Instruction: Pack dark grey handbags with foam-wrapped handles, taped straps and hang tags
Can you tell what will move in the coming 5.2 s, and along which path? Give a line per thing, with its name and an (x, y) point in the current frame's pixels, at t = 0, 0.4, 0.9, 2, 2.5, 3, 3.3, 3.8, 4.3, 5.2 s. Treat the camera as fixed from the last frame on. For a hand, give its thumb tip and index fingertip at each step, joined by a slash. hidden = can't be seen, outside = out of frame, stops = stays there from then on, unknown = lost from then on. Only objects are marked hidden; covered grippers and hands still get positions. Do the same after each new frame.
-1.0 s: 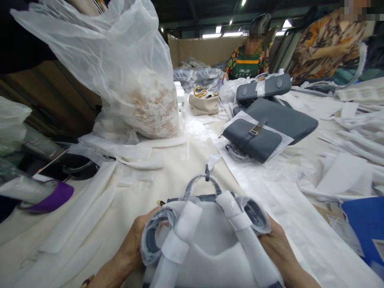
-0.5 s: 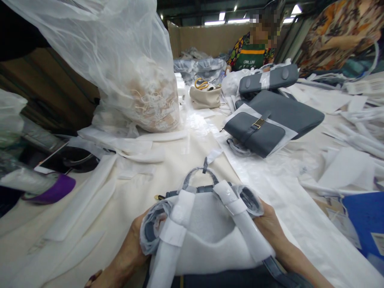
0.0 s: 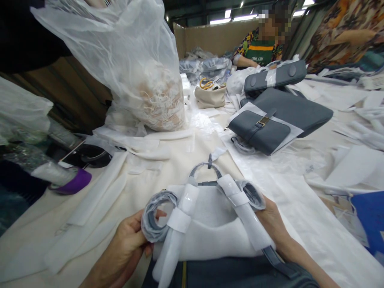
dark grey handbag with foam-wrapped straps: (210, 244) (212, 251) (215, 255) (211, 260) (214, 266) (211, 263) (217, 267) (213, 263) (223, 274) (217, 268)
left hand: (161, 227)/(162, 222) (170, 263)/(179, 251) (177, 278)/(188, 266) (159, 274)/(176, 253) outside/(173, 277) outside/(171, 270) outside/(176, 274) (139, 280)/(142, 240) (187, 250)/(194, 229) outside/(170, 237)
right hand: (239, 200)/(237, 189) (241, 201)/(237, 192) (261, 224)/(258, 229) (268, 254)/(264, 258) (272, 260)/(284, 272) outside/(265, 247) outside/(268, 272) outside/(263, 267) outside/(263, 268) (270, 284)/(262, 267)

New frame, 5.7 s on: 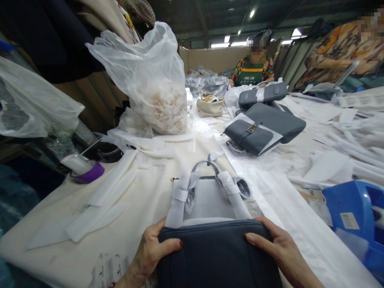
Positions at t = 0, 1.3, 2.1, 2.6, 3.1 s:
dark grey handbag with foam-wrapped straps: (211, 226) (209, 220) (211, 214) (207, 217) (204, 212)
left hand: (181, 240)/(182, 223) (210, 180)/(214, 178) stops
right hand: (246, 232)/(246, 230) (239, 222)/(243, 221) (227, 195)/(225, 174) (226, 192)/(226, 177) (230, 194)/(223, 182)

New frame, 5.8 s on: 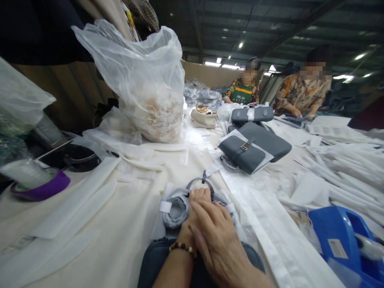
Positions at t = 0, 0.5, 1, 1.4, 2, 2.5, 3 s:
dark grey handbag with foam-wrapped straps: (198, 244) (197, 235) (193, 240) (197, 239) stops
long translucent white paper strip: (249, 214) (249, 214) (249, 214) (249, 214) (256, 222) (250, 217) (251, 218)
right hand: (192, 226)/(188, 206) outside/(268, 273) unknown

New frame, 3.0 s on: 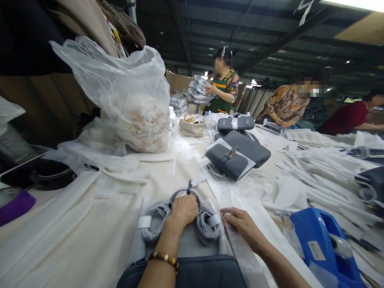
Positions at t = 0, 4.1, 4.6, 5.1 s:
long translucent white paper strip: (237, 228) (172, 184) (175, 187) (175, 202)
left hand: (196, 204)/(192, 207) (167, 187)/(168, 184) (171, 185)/(172, 186) (173, 211)/(172, 189)

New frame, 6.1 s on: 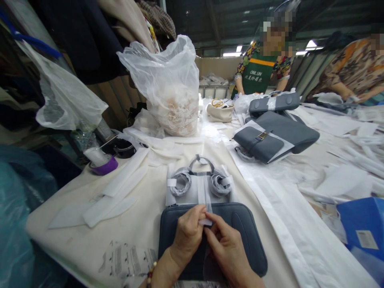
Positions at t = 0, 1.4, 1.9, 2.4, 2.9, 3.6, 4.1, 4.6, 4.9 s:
long translucent white paper strip: (204, 196) (204, 210) (206, 213) (207, 224) (208, 228) (206, 230) (206, 231) (207, 225) (207, 222)
left hand: (197, 214)/(207, 208) (192, 221)/(204, 203) (203, 223)/(209, 209) (207, 230)/(210, 212) (210, 241)/(210, 212) (211, 252)/(210, 215) (209, 261)/(209, 216) (210, 258)/(209, 216) (211, 255)/(209, 215)
right hand: (208, 227)/(202, 215) (209, 238)/(205, 247) (212, 247)/(207, 258) outside outside outside outside (209, 274)/(199, 284) (215, 264)/(204, 275)

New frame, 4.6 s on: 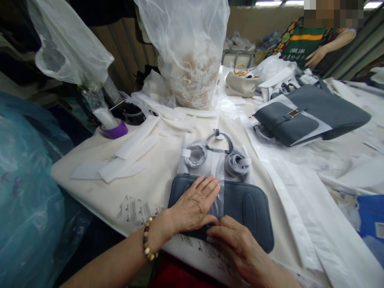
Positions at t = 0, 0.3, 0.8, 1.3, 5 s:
left hand: (217, 223)/(220, 188) (218, 221)/(221, 188) (212, 216)/(221, 189) (200, 218)/(220, 191) (208, 238)/(216, 231)
right hand: (217, 235)/(207, 241) (223, 228)/(212, 235) (218, 216)/(215, 222) (218, 211)/(215, 219) (218, 209)/(218, 199)

